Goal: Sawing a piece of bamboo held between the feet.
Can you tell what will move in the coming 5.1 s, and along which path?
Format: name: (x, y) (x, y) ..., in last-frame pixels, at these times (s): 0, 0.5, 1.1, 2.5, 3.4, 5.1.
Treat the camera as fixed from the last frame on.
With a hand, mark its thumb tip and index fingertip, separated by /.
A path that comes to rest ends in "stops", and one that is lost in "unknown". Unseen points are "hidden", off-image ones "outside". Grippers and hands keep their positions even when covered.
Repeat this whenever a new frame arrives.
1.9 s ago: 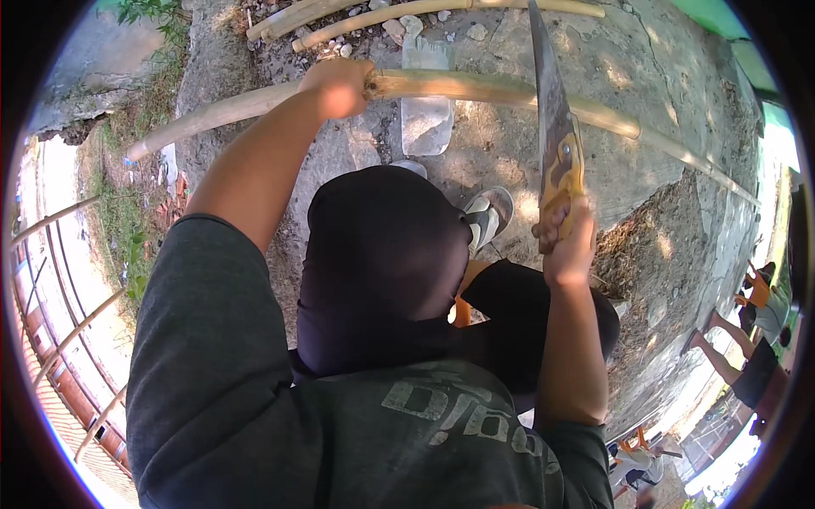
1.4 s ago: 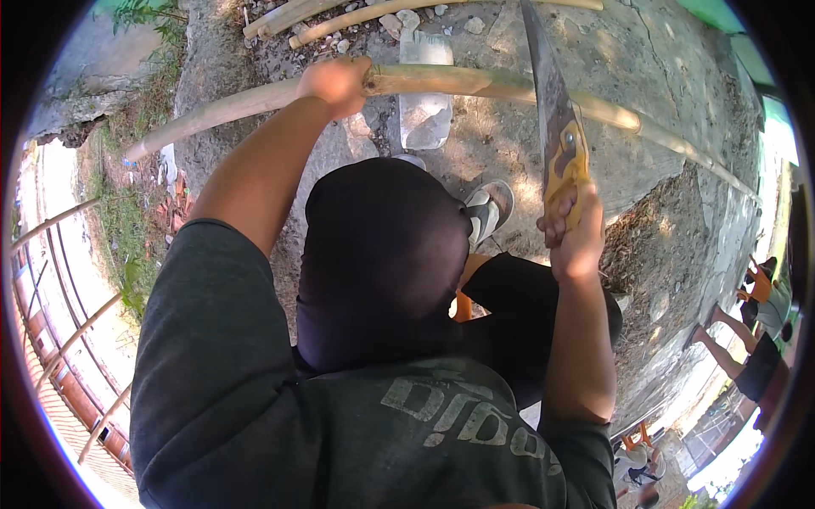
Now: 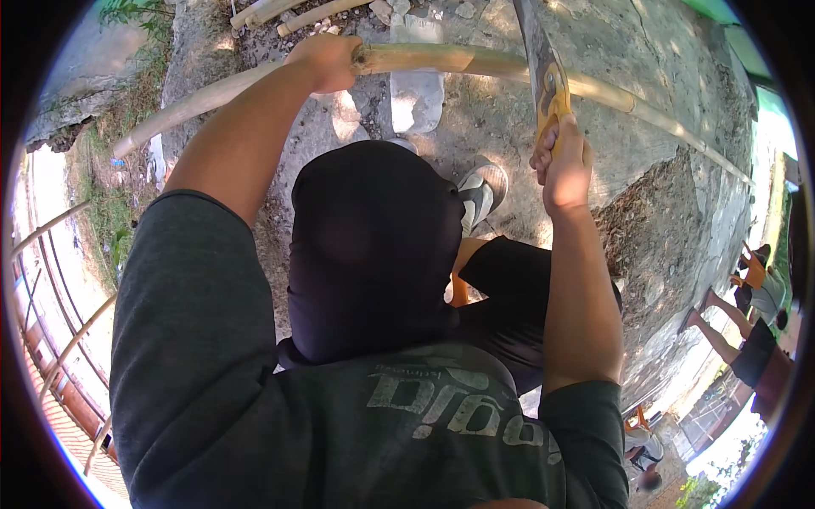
hand saw with yellow handle: (544, 66) (538, 88) (538, 145) (540, 137) (550, 76) (559, 107)
right hand: (571, 112)/(553, 138) (559, 154)/(538, 178) (558, 249)/(526, 254) (565, 231)/(533, 243) (585, 138)/(561, 159) (606, 177)/(577, 198)

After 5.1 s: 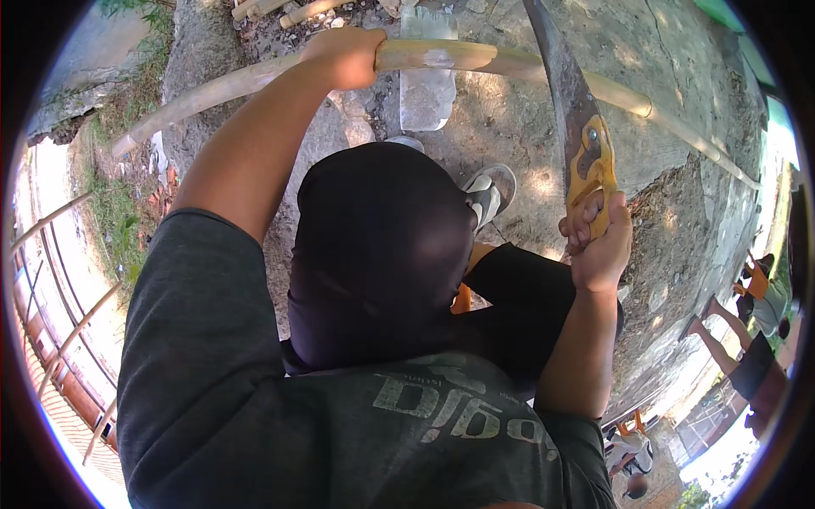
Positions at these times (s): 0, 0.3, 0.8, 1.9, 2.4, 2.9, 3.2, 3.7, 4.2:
hand saw with yellow handle: (579, 112) (576, 92) (578, 83) (557, 105) (558, 128) (554, 124) (567, 67) (556, 69) (560, 94)
right hand: (624, 190)/(592, 211) (620, 160)/(591, 184) (620, 148)/(594, 174) (590, 184)/(563, 208) (582, 213)/(553, 234) (577, 216)/(541, 234) (606, 124)/(581, 147) (588, 137)/(563, 160) (592, 170)/(565, 192)

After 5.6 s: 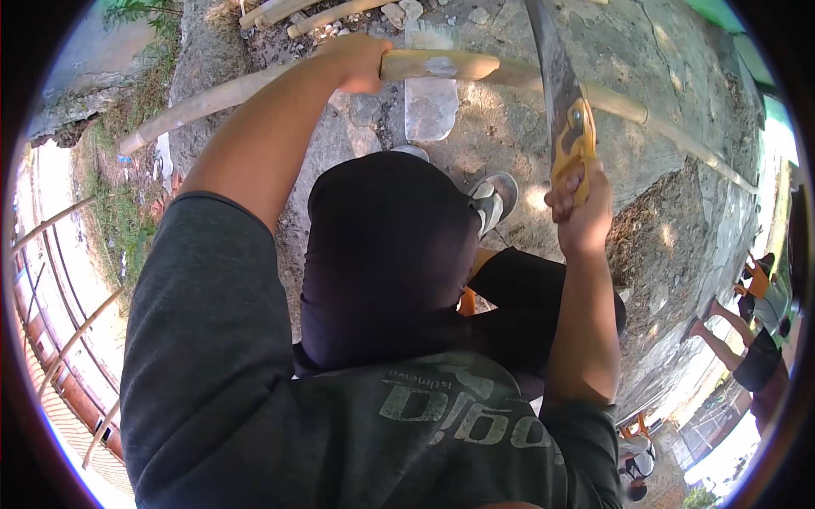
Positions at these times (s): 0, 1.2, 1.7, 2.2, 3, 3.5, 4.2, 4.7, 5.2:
hand saw with yellow handle: (564, 92) (653, 151) (689, 159) (722, 187) (701, 174) (695, 150) (694, 153) (678, 152) (639, 150)
long bamboo pole: (497, 70) (504, 74) (514, 78) (521, 110) (491, 147) (484, 151) (514, 74) stops
left hand: (372, 78)/(384, 59) (374, 76)/(383, 59) (374, 85)/(399, 37) (328, 102)/(325, 49) (322, 154)/(322, 140) (361, 161)/(360, 144) (343, 87)/(357, 58) (339, 97)/(355, 74) (384, 90)/(387, 52)
right hand: (598, 158)/(576, 184) (684, 254)/(647, 254) (705, 263)/(663, 252) (715, 315)/(652, 289) (735, 244)/(687, 241) (740, 243)/(693, 238) (731, 246)/(687, 245) (722, 245)/(671, 242) (690, 223)/(643, 233)

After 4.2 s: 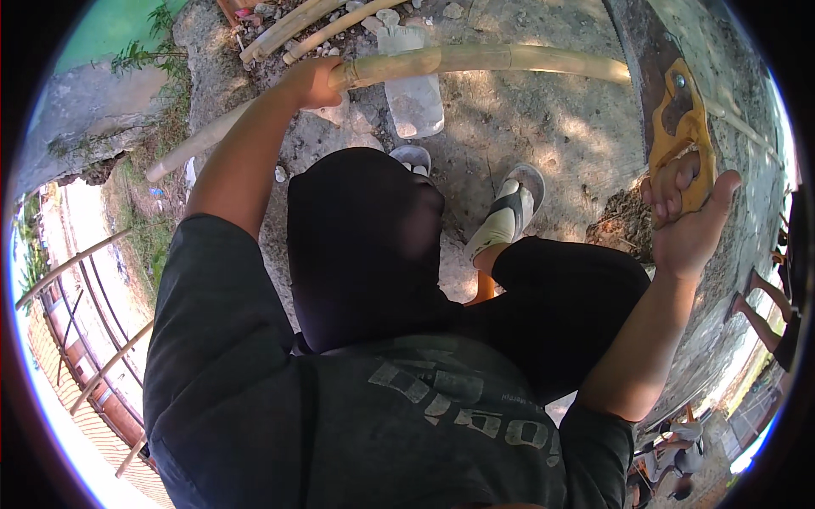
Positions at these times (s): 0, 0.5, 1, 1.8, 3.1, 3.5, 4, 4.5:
hand saw with yellow handle: (662, 74) (643, 77) (601, 88) (586, 96) (558, 107) (571, 114) (558, 129) (532, 121)
long bamboo pole: (490, 57) (490, 64) (487, 62) (486, 64) (469, 58) stops
left hand: (333, 99)/(343, 72) (330, 108)/(343, 86) (369, 95)/(364, 61) (372, 100)/(363, 65) (361, 90)/(364, 67) stops
right hand: (737, 171)/(685, 181) (724, 170)/(665, 180) (680, 152)/(631, 177) (661, 155)/(624, 183) (641, 176)/(610, 205) (657, 188)/(621, 216) (634, 216)/(598, 242) (578, 204)/(551, 231)

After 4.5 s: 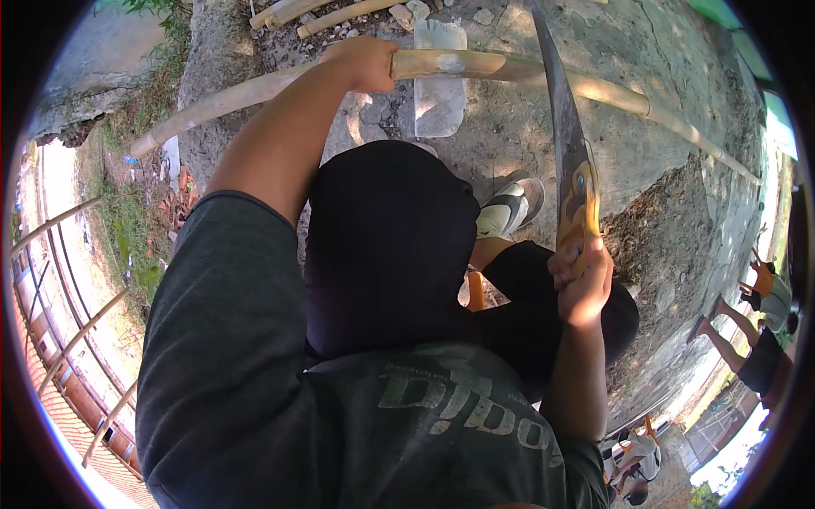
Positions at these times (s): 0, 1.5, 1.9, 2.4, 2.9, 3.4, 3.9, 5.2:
hand saw with yellow handle: (573, 150) (568, 146) (570, 82) (575, 119) (578, 104) (580, 98) (595, 106) (570, 113)
long bamboo pole: (507, 67) (503, 67) (512, 67) (504, 68) (480, 67) (452, 52) (494, 45) (507, 67)
left hand: (385, 76)/(391, 53) (376, 80)/(384, 59) (385, 80)/(392, 60) (388, 80)/(396, 64) (400, 79)/(406, 70) (440, 65)/(440, 51) (465, 38)/(469, 35) (386, 78)/(393, 58)
right hand: (603, 234)/(572, 254) (597, 242)/(567, 263) (598, 140)/(578, 166) (618, 198)/(595, 218) (636, 188)/(616, 208) (636, 164)/(617, 183) (650, 164)/(633, 185) (600, 191)/(575, 213)

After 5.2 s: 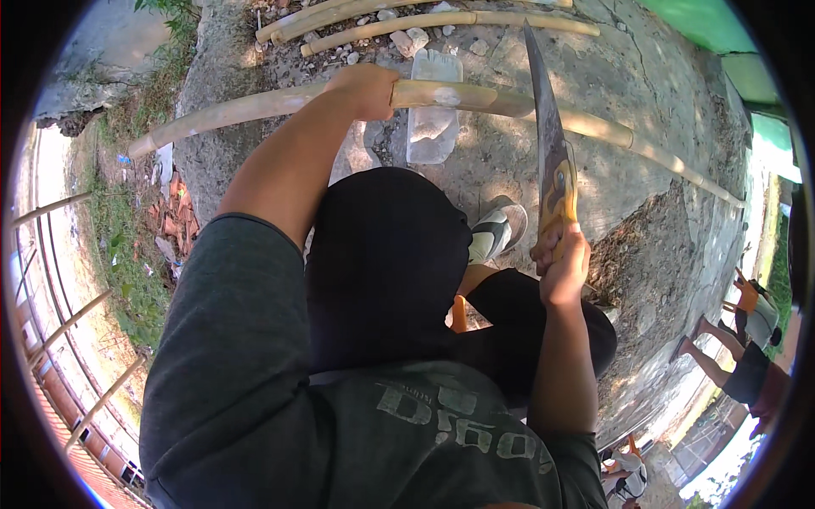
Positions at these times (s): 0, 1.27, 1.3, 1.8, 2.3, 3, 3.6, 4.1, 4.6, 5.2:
hand saw with yellow handle: (553, 146) (554, 193) (553, 191) (555, 192) (551, 190) (548, 109) (558, 114) (556, 159) (559, 148) (563, 153)
left hand: (383, 107)/(390, 87) (375, 108)/(384, 86) (374, 108)/(383, 85) (376, 112)/(384, 91) (372, 111)/(382, 92) (389, 110)/(396, 96) (384, 107)/(392, 92) (407, 121)/(406, 76) (429, 107)/(398, 89) (425, 103)/(408, 57)
right hand: (578, 218)/(554, 239) (577, 250)/(554, 269) (578, 258)/(555, 276) (578, 276)/(552, 292) (577, 285)/(543, 291) (563, 161)/(545, 185) (585, 172)/(567, 194) (584, 236)/(556, 259) (590, 219)/(566, 232) (596, 228)/(572, 244)

